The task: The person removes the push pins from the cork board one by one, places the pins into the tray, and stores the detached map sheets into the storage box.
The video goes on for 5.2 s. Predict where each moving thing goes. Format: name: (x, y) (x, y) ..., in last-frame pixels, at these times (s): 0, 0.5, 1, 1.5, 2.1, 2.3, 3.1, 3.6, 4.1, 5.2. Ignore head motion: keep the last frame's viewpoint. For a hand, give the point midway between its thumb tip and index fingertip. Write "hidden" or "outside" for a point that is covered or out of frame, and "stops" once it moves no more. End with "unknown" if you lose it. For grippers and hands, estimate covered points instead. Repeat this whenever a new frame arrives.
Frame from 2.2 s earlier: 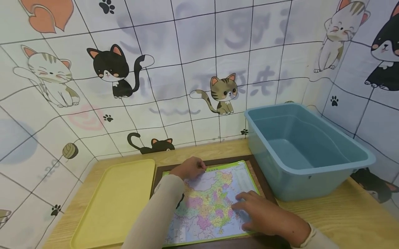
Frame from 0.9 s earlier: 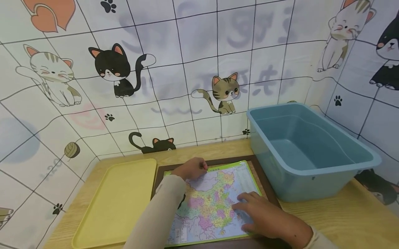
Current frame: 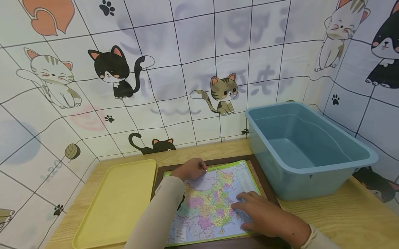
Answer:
small metal push pin: (206, 169) (206, 170) (205, 170) (206, 170) (205, 169) (205, 168) (191, 168) (164, 172) (146, 178) (143, 187)
left hand: (208, 171) (208, 171) (208, 172) (208, 172) (207, 171) (207, 171) (194, 169) (166, 173) (153, 181) (148, 188)

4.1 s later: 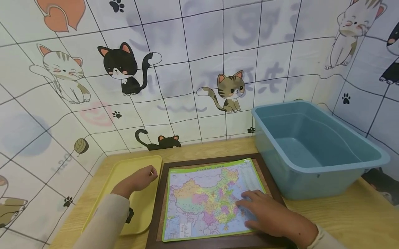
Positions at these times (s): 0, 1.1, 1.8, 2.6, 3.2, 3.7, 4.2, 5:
small metal push pin: (152, 174) (149, 183) (151, 184) (153, 186) hidden hidden hidden hidden
left hand: (158, 177) (154, 184) (154, 185) (160, 176) (171, 173) (171, 175) (171, 178) (172, 178)

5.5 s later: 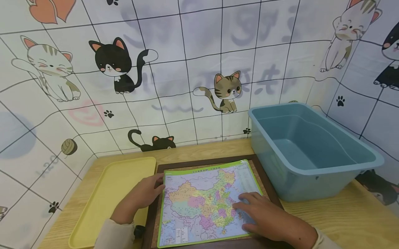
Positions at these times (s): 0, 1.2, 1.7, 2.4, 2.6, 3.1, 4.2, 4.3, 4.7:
left hand: (167, 181) (167, 171) (174, 171) (177, 175) (177, 175) (175, 171) (170, 167) stops
right hand: (240, 220) (240, 220) (240, 220) (240, 221) (240, 221) (239, 220) (239, 220) (239, 219) (239, 208)

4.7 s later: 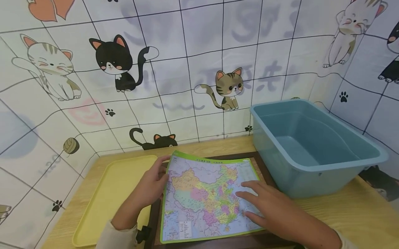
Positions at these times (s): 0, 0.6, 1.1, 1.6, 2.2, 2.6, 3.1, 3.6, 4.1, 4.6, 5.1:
green-bordered map sheet: (214, 196) (215, 196) (213, 196) (211, 196) (213, 191) (209, 180) (211, 172) (205, 161) (205, 150) (223, 141) (242, 132)
left hand: (172, 165) (171, 166) (170, 164) (168, 162) (165, 159) (162, 157) (162, 156) (156, 152) (152, 148) (172, 137) (194, 122)
right hand: (242, 205) (276, 191) (304, 174) (300, 171) stops

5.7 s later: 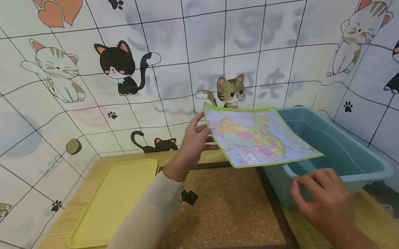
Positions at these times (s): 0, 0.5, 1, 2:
green-bordered map sheet: (256, 136) (270, 140) (276, 142) (279, 146)
left hand: (211, 120) (225, 118) (239, 118) (256, 119)

